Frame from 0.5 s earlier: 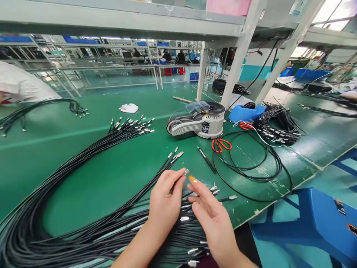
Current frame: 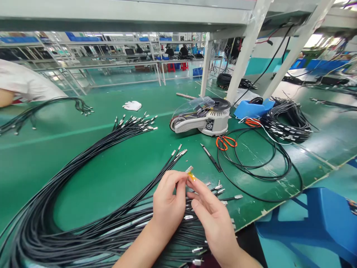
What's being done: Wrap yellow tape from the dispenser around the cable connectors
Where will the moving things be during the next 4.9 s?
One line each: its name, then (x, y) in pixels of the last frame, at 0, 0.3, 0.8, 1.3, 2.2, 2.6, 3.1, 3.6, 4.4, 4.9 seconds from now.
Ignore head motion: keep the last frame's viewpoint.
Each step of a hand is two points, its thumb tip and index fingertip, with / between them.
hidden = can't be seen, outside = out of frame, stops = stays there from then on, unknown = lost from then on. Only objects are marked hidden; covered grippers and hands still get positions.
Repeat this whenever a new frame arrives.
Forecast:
black cable with metal connector: (189, 170) (188, 170) (189, 171) (189, 169) (189, 170) (189, 173) (190, 177) (194, 180) (199, 188) (188, 187)
piece of yellow tape: (191, 176) (190, 176) (190, 177) (190, 177) (189, 172) (188, 174) (188, 178) (193, 182) (196, 185) (197, 186)
left hand: (185, 181)/(189, 179) (183, 182)/(190, 179) (182, 182)/(189, 176) (182, 181)/(188, 173) (184, 179)/(185, 175) (186, 174)/(185, 179) (188, 179)/(185, 189) (191, 183)/(189, 190) (199, 187)/(198, 195) (173, 188)/(176, 187)
right hand: (194, 200)/(190, 180) (193, 201)/(188, 182) (192, 201)/(188, 181) (189, 202)/(187, 181) (190, 178)/(191, 180) (191, 178)/(190, 181) (192, 182)/(193, 185) (200, 185)/(194, 172) (201, 189)/(200, 191) (202, 186)/(203, 190)

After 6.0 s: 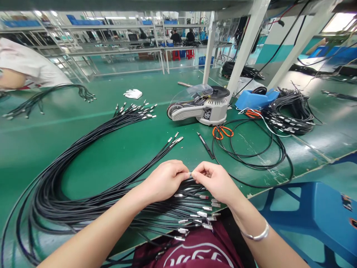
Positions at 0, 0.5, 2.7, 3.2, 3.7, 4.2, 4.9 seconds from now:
black cable with metal connector: (191, 174) (193, 185) hidden hidden hidden hidden hidden
left hand: (190, 173)/(189, 180) (182, 157)/(181, 162) (184, 157)/(187, 151) (185, 153)/(187, 147) (188, 156)/(191, 154) (186, 159)/(190, 157) (186, 159)/(192, 154)
right hand: (193, 174)/(196, 179) (197, 187)/(198, 194) (230, 73)/(232, 76) (198, 168)/(195, 157) (196, 178)/(197, 160) (196, 175)/(195, 159) (196, 173)/(195, 157)

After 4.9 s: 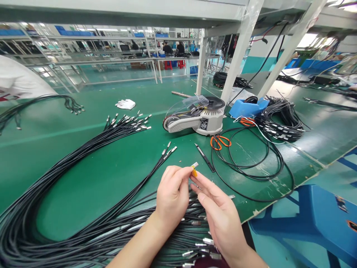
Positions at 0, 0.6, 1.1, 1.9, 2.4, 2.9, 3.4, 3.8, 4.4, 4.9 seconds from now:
black cable with metal connector: (194, 166) (192, 164) (194, 166) (194, 170) (195, 173) (197, 174) (203, 180) (200, 178) (204, 180) (206, 182)
piece of yellow tape: (194, 173) (191, 166) (193, 168) (193, 172) (194, 174) (196, 175) (201, 182) (201, 176) (205, 179) (207, 182)
left hand: (188, 177)/(194, 171) (186, 175)/(189, 166) (188, 177)/(190, 169) (191, 173)/(190, 182) (196, 176)/(191, 184) (194, 179)/(192, 185) (202, 186)/(200, 194) (201, 181)/(196, 189) (200, 182)/(199, 175) (204, 186)/(200, 193)
right hand: (201, 194)/(197, 175) (204, 182)/(199, 174) (193, 172)/(193, 178) (197, 179)/(196, 183) (198, 179)/(197, 185) (200, 180)/(200, 186) (213, 169)/(210, 163) (202, 181)/(202, 181) (209, 177)/(207, 178) (213, 180)/(211, 182)

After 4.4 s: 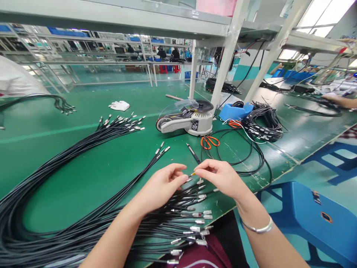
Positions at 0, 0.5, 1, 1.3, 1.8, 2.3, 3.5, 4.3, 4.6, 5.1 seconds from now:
black cable with metal connector: (192, 175) (194, 177) (196, 179) (196, 178) (198, 181) (198, 185) hidden hidden hidden hidden
left hand: (188, 176)/(188, 171) (192, 180)/(189, 187) (194, 180)/(192, 187) (197, 180)/(193, 187) (198, 183)/(195, 192) (198, 187)/(197, 195) (174, 169)/(177, 163) (174, 170)/(175, 164) (174, 169)/(175, 163) (178, 173)/(179, 166)
right hand: (196, 172)/(196, 173) (200, 175)/(199, 177) (201, 176)/(201, 180) (201, 176)/(201, 179) (202, 181)/(203, 184) (201, 185)/(202, 188) (197, 109)/(192, 115) (203, 99)/(203, 100) (212, 98)/(208, 101) (183, 170)/(184, 175)

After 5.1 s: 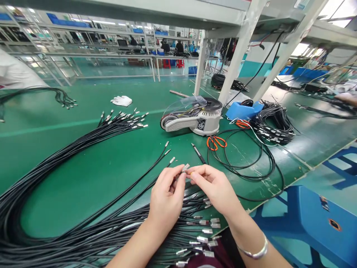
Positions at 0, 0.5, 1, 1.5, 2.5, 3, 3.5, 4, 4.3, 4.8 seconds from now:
black cable with metal connector: (185, 168) (188, 171) (188, 170) (187, 167) (184, 167) (184, 167) (183, 169) (183, 169) (182, 175) (189, 177)
piece of yellow tape: hidden (191, 175) (190, 173) (188, 172) (184, 171) (184, 170) (183, 172) (182, 171) (181, 177) (188, 179)
left hand: (184, 176)/(185, 168) (184, 181)/(185, 176) (181, 182)/(189, 178) (181, 181)/(188, 171) (180, 178)/(182, 171) (181, 176)/(181, 176) (183, 174)/(181, 181) (181, 175)/(181, 181) (181, 179)/(178, 192) (188, 182)/(184, 191)
right hand: (191, 174)/(192, 179) (190, 176)/(191, 180) (188, 175)/(191, 180) (188, 174)/(188, 179) (196, 168)/(191, 166) (188, 176)/(188, 179) (189, 176)/(188, 180) (188, 174)/(187, 179) (186, 179)/(186, 182) (195, 177)/(188, 168)

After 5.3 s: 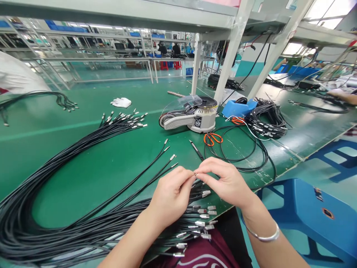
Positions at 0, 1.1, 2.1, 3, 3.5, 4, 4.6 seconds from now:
black cable with metal connector: (195, 174) (196, 177) (201, 179) (202, 183) (204, 194) hidden hidden
black cable with metal connector: (173, 165) (173, 165) (173, 165) (173, 165) (173, 165) (174, 157) (172, 168)
left hand: (193, 180)/(196, 183) (198, 179)/(195, 187) (201, 181)/(199, 191) (202, 183)/(197, 197) (184, 174)/(185, 175) (174, 164)/(176, 160) (171, 168)/(173, 169)
right hand: (200, 176)/(195, 176) (202, 175)/(202, 179) (204, 178)/(205, 182) (207, 181)/(206, 184) (210, 194)/(210, 199) (224, 129)/(220, 133) (213, 109)/(215, 112)

